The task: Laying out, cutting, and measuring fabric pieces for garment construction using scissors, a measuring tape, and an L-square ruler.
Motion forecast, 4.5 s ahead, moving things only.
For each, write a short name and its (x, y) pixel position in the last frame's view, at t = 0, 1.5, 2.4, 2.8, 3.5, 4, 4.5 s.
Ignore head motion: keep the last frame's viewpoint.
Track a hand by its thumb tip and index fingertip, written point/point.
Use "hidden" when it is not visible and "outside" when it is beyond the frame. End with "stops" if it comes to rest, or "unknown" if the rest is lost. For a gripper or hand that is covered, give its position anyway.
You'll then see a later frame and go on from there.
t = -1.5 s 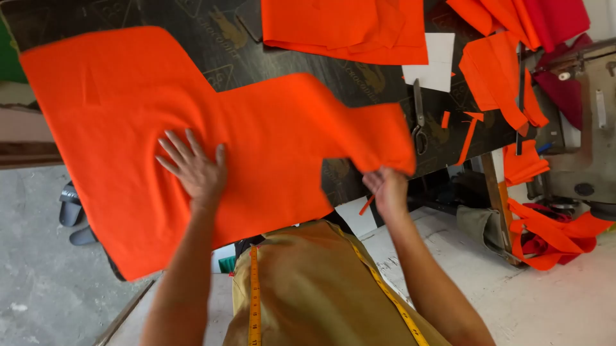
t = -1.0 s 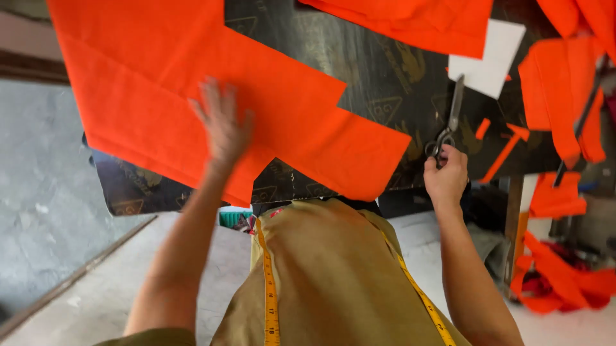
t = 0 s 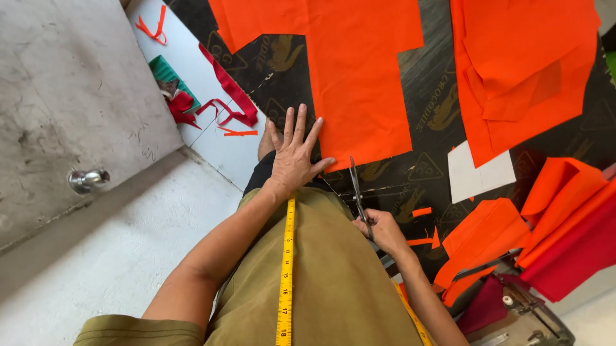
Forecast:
metal tailor's scissors: (358, 197) (364, 185) (355, 153) (353, 140) (350, 110) (348, 88) (370, 49)
left hand: (337, 161)/(323, 117) (344, 163)/(337, 131) (344, 163)/(336, 130) (343, 162)/(335, 129) (342, 162)/(334, 129) (339, 152)/(332, 125) (343, 125)/(341, 95)
right hand: (351, 223)/(356, 229) (348, 208)/(359, 215) (340, 175)/(353, 187) (338, 162)/(350, 176) (337, 131)/(350, 150) (335, 112)/(351, 133) (382, 87)/(401, 77)

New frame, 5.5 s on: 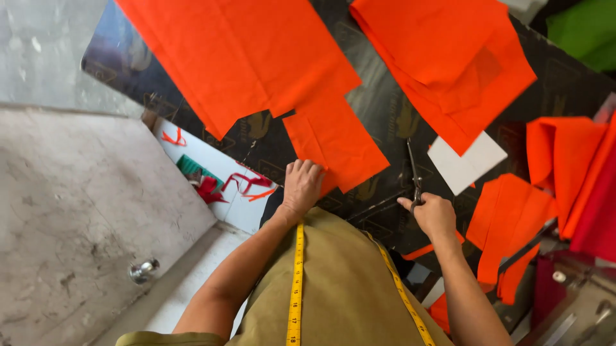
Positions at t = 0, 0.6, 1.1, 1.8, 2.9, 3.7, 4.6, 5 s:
large orange fabric sheet: (255, 58) (231, 17) outside (222, 62) stops
metal tailor's scissors: (416, 180) (415, 171) (415, 171) (415, 171) (415, 183) (345, 153) (358, 166) (361, 166)
small orange fabric strip: (306, 146) (397, 200) (353, 132) (351, 109) (340, 150) (327, 168) (318, 163) (315, 165)
left hand: (326, 174)/(321, 172) (347, 170)/(348, 139) (208, 29)/(185, 14) (338, 115)/(342, 98) (344, 146)/(344, 130) (334, 154)/(341, 137) (326, 150)/(337, 141) (323, 148)/(335, 143)
right hand: (401, 203)/(417, 215) (408, 198)/(418, 185) (337, 161)/(339, 142) (336, 176)/(348, 154) (419, 212)/(422, 205) (331, 179)/(341, 190) (347, 190)/(359, 202) (351, 192)/(365, 200)

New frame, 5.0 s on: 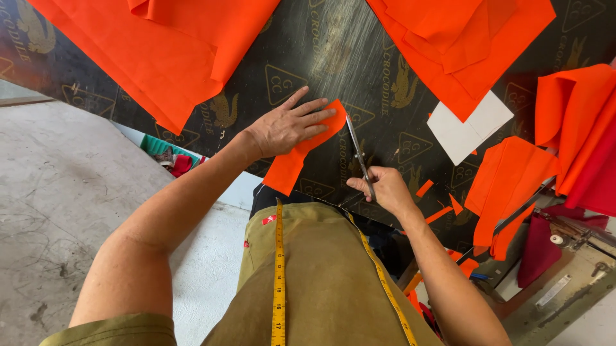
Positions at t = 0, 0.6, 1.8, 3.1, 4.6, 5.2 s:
metal tailor's scissors: (359, 157) (389, 147) (391, 153) stops
small orange fabric strip: (303, 149) (301, 151) (453, 16) hidden (383, 171) (368, 164)
stack of orange garment panels: (460, 43) (460, 43) outside (453, 147) (458, 120) (435, 126)
angular orange fabric pieces: (505, 183) (505, 183) (505, 183) (511, 185) (425, 152) (400, 171)
left hand: (312, 136)/(326, 128) (321, 129)/(324, 123) outside (446, 113)/(440, 112) (439, 147)/(447, 132) (412, 107)/(400, 97)
right hand: (349, 183)/(364, 190) (379, 178)/(388, 170) (494, 61)/(509, 64) (527, 222)/(541, 217) (454, 160)/(460, 157) (427, 148)/(430, 148)

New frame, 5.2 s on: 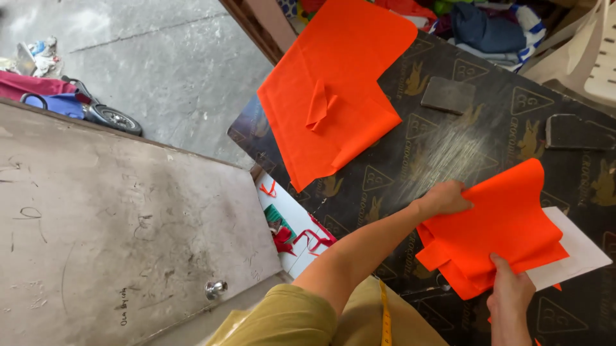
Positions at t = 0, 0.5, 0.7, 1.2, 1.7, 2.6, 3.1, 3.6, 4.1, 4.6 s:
large orange fabric sheet: (327, 91) (327, 91) (327, 91) (327, 91) (335, 89) (350, 127) (348, 127) (347, 129) (332, 104) (334, 110)
small orange fabric strip: (433, 256) (457, 297) outside hidden hidden hidden hidden hidden hidden hidden
stack of orange garment panels: (496, 226) (605, 298) outside hidden hidden hidden hidden hidden hidden hidden
angular orange fabric pieces: (472, 282) (492, 326) outside hidden hidden hidden hidden hidden hidden hidden
left hand: (472, 204)/(466, 199) (498, 226)/(491, 230) (479, 223)/(480, 213) (399, 190)/(403, 179) (318, 122)/(314, 110) (258, 89)/(262, 87) (257, 91)/(255, 89) (329, 124)/(331, 119) (292, 124)/(311, 123) (299, 144)/(306, 150)
right hand: (494, 252)/(501, 258) (559, 310)/(550, 309) outside unknown

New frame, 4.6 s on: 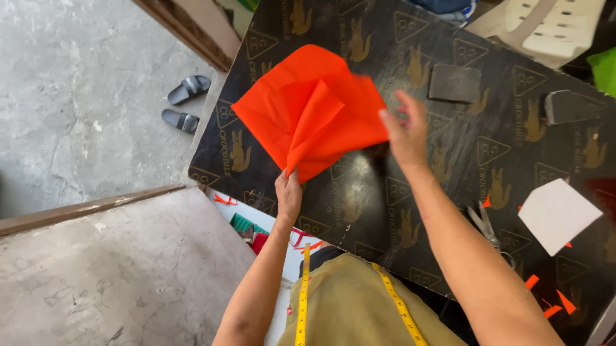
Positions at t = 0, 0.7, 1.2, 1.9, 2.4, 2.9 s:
large orange fabric sheet: (308, 111) (333, 144) (355, 163) (356, 168) (370, 163) (373, 174)
left hand: (293, 170)/(302, 174) (284, 175)/(299, 192) (309, 188)/(315, 199) (357, 207)/(350, 188) (414, 204)/(422, 186) (435, 236)/(429, 201)
right hand: (380, 112)/(398, 92) (366, 173)/(376, 170) (400, 202)/(404, 208) (347, 236)/(359, 197) (382, 232)/(385, 240) (429, 244)/(427, 250)

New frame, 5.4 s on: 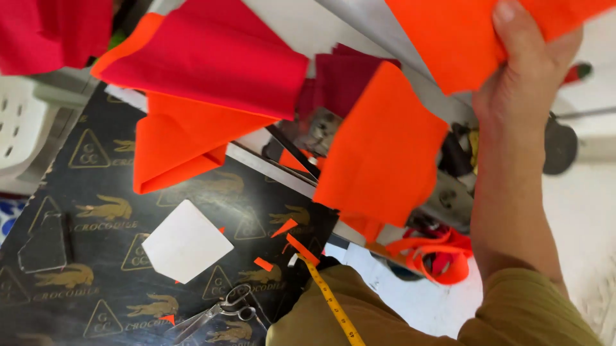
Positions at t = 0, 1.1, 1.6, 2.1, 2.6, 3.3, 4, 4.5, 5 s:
large orange fabric sheet: (472, 34) (321, 271) outside outside outside outside outside outside outside
small orange fabric strip: (366, 227) outside outside outside outside stops
stack of orange garment panels: (382, 149) outside outside outside outside hidden hidden hidden hidden
folded red fabric: (217, 58) (217, 58) (217, 58) (217, 58) (217, 58) (213, 58) (236, 5) (160, 102) hidden
curved orange fabric piece: (130, 46) (130, 46) (130, 46) (130, 46) (130, 46) (130, 46) (212, 73) outside outside
left hand: (155, 301)/(148, 289) outside outside outside outside outside (222, 87)/(226, 95) outside outside
right hand: (504, 8)/outside (369, 324)/(374, 290) outside outside outside (223, 120)/(218, 80) (258, 9)/(267, 23) (216, 187)/(184, 170) outside

